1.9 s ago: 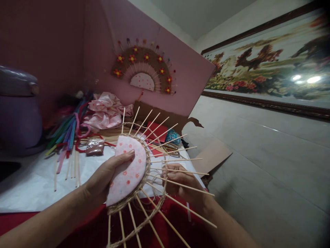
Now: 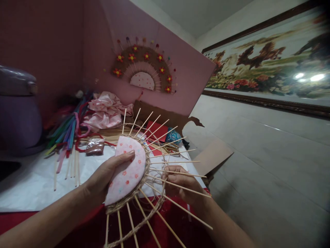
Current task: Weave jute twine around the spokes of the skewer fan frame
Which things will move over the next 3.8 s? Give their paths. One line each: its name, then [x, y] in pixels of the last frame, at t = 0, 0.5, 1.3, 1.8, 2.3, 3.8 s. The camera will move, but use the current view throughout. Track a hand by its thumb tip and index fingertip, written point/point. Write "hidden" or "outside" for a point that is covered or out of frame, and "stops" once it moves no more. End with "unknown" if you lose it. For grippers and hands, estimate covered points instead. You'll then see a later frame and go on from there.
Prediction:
right hand: [169, 180]/[165, 178] [169, 180]/[163, 178] [169, 181]/[165, 181] [171, 181]/[167, 176] [173, 175]/[172, 172] [186, 152]/[188, 153]

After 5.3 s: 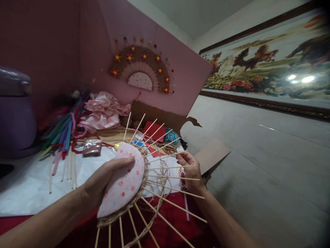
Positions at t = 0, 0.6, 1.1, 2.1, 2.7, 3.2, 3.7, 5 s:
jute twine: [163, 180] [163, 182] [163, 183] [163, 184] [163, 184] [164, 184] [161, 186] [161, 187]
floral patterned hot glue gun: [183, 178] [183, 178] [187, 181] [192, 174] [212, 167] [203, 181] [185, 186] [184, 187]
right hand: [178, 156]/[178, 156] [192, 170]/[192, 173] [191, 186]/[189, 179] [194, 181]/[193, 179] [208, 170]/[203, 165] [201, 184]/[190, 192] [189, 190]/[192, 207] [186, 190]/[192, 207]

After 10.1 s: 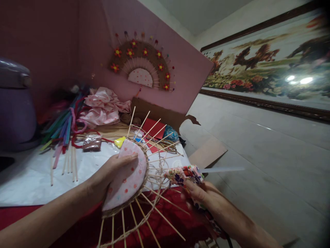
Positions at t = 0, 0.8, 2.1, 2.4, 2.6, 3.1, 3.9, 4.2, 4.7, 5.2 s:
floral patterned hot glue gun: [186, 177] [183, 178] [201, 165] [191, 172] [188, 172] [182, 170] [183, 174] [183, 169] [181, 176] [183, 179]
right hand: [186, 179]/[188, 205] [183, 181]/[187, 208] [198, 167]/[193, 175] [189, 184]/[192, 183] [189, 184]/[189, 179] [183, 176]/[181, 173] [189, 181]/[184, 177] [185, 174]/[181, 170] [186, 183]/[182, 176] [192, 168]/[193, 172]

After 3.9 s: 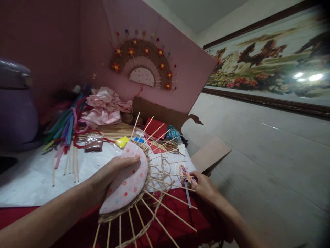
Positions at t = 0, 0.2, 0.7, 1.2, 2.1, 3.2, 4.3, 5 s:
floral patterned hot glue gun: [186, 175] [185, 170] [184, 176] [180, 169] stops
right hand: [191, 182]/[187, 178] [187, 174]/[183, 170] [188, 184]/[184, 177] [195, 169]/[196, 174] [182, 180]/[178, 185] [178, 180]/[173, 184] [180, 182]/[175, 188] [179, 185]/[176, 190]

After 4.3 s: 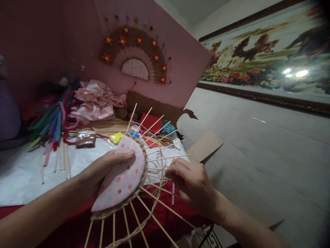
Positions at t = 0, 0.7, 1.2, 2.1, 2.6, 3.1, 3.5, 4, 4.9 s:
right hand: [174, 174]/[169, 180] [173, 177]/[170, 181] [173, 179]/[170, 183] [171, 180]/[171, 184] [167, 179]/[170, 183] [166, 180]/[170, 182] [167, 180]/[169, 182] [166, 180]/[168, 182] [163, 181]/[166, 183]

